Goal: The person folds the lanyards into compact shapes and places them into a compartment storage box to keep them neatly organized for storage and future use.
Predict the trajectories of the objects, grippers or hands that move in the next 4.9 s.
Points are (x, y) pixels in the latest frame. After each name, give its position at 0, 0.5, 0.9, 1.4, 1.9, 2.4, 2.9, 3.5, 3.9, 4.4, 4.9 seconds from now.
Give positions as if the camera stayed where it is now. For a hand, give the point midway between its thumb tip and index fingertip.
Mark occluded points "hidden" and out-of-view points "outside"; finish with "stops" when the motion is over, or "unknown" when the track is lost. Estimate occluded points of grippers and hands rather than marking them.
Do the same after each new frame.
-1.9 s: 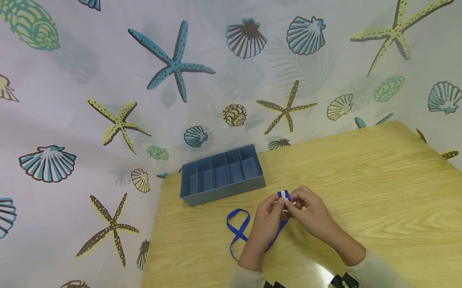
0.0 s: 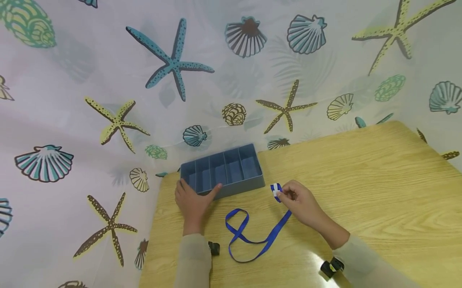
blue lanyard with white clip: (276, 191) (271, 179) (262, 169) (254, 164) (248, 166) (248, 169) stops
right hand: (277, 193) (272, 181) (263, 173) (256, 168) (252, 170) (252, 169) (254, 172) (269, 189) (274, 195) (285, 201) (290, 202)

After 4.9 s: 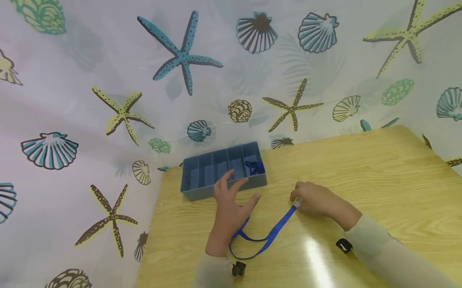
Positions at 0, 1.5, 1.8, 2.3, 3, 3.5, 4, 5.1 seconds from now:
blue lanyard with white clip: (260, 237) (248, 231) (244, 229) (244, 229) (244, 223) (289, 197) (290, 194) (304, 183)
left hand: (254, 185) (285, 209) (287, 204) (289, 200) (287, 201) (288, 201) (287, 200) (286, 205)
right hand: (293, 202) (288, 205) (285, 201) (286, 194) (295, 183) (308, 170) (318, 157) (342, 140)

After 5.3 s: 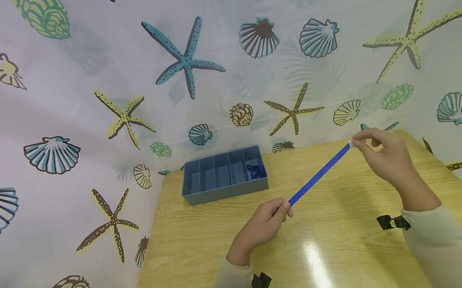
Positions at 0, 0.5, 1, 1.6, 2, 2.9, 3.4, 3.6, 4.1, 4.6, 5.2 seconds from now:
blue lanyard with white clip: (309, 185) (313, 185) (311, 192) (301, 193) (300, 196) (300, 198) (295, 198) (300, 198) (301, 191) stops
left hand: (289, 208) (292, 207) (301, 202) (301, 196) (299, 193) (302, 194) (301, 193) (297, 188) (300, 190) (298, 190) (309, 193)
right hand: (349, 141) (353, 142) (339, 165) (319, 186) (310, 185) (304, 190) (303, 190) (302, 189) (302, 180) (306, 172) (306, 167)

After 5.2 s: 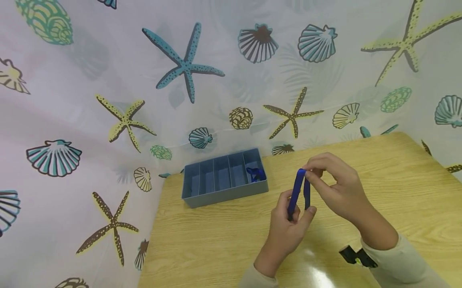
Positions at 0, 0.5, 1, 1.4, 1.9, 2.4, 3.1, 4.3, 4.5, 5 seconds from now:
blue lanyard with white clip: (298, 194) (296, 192) (295, 193) (293, 194) (292, 193) (296, 193) (300, 196) (315, 184) (315, 187) (310, 186)
left hand: (306, 197) (305, 198) (305, 198) (301, 198) (294, 202) (294, 205) (297, 208) (315, 223) (318, 223) (320, 219)
right hand: (303, 171) (299, 172) (295, 172) (291, 175) (295, 174) (300, 175) (308, 174) (320, 151) (319, 152) (314, 150)

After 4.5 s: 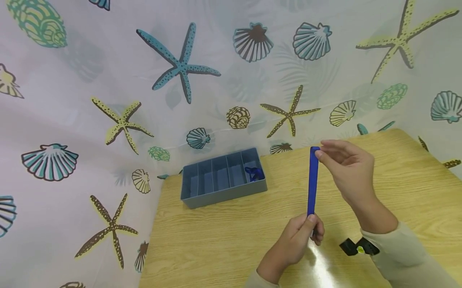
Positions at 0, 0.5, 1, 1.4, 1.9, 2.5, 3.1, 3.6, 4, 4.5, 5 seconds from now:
blue lanyard with white clip: (313, 186) (308, 185) (307, 184) (306, 188) (306, 185) (306, 188) (305, 200) (307, 210) stops
left hand: (316, 221) (318, 217) (316, 215) (316, 215) (314, 215) (312, 214) (310, 213) (310, 218) (306, 215) (310, 220) (310, 222)
right hand: (316, 150) (311, 149) (312, 158) (307, 164) (305, 170) (309, 183) (307, 185) (313, 194) (312, 192) (312, 195) (311, 197)

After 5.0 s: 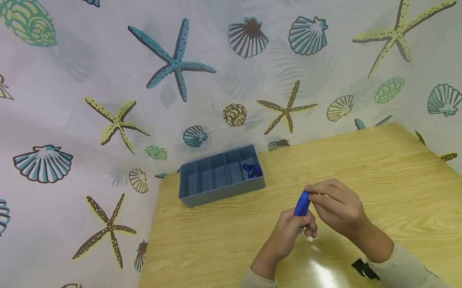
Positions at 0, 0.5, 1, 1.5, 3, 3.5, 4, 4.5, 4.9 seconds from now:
blue lanyard with white clip: (302, 206) (303, 204) (305, 207) (308, 205) (317, 205) (316, 206) (318, 205) (315, 202) (313, 203)
left hand: (308, 219) (304, 219) (303, 214) (307, 214) (308, 205) (313, 215) (311, 210) stops
right hand: (308, 194) (306, 183) (307, 190) (307, 188) (325, 193) stops

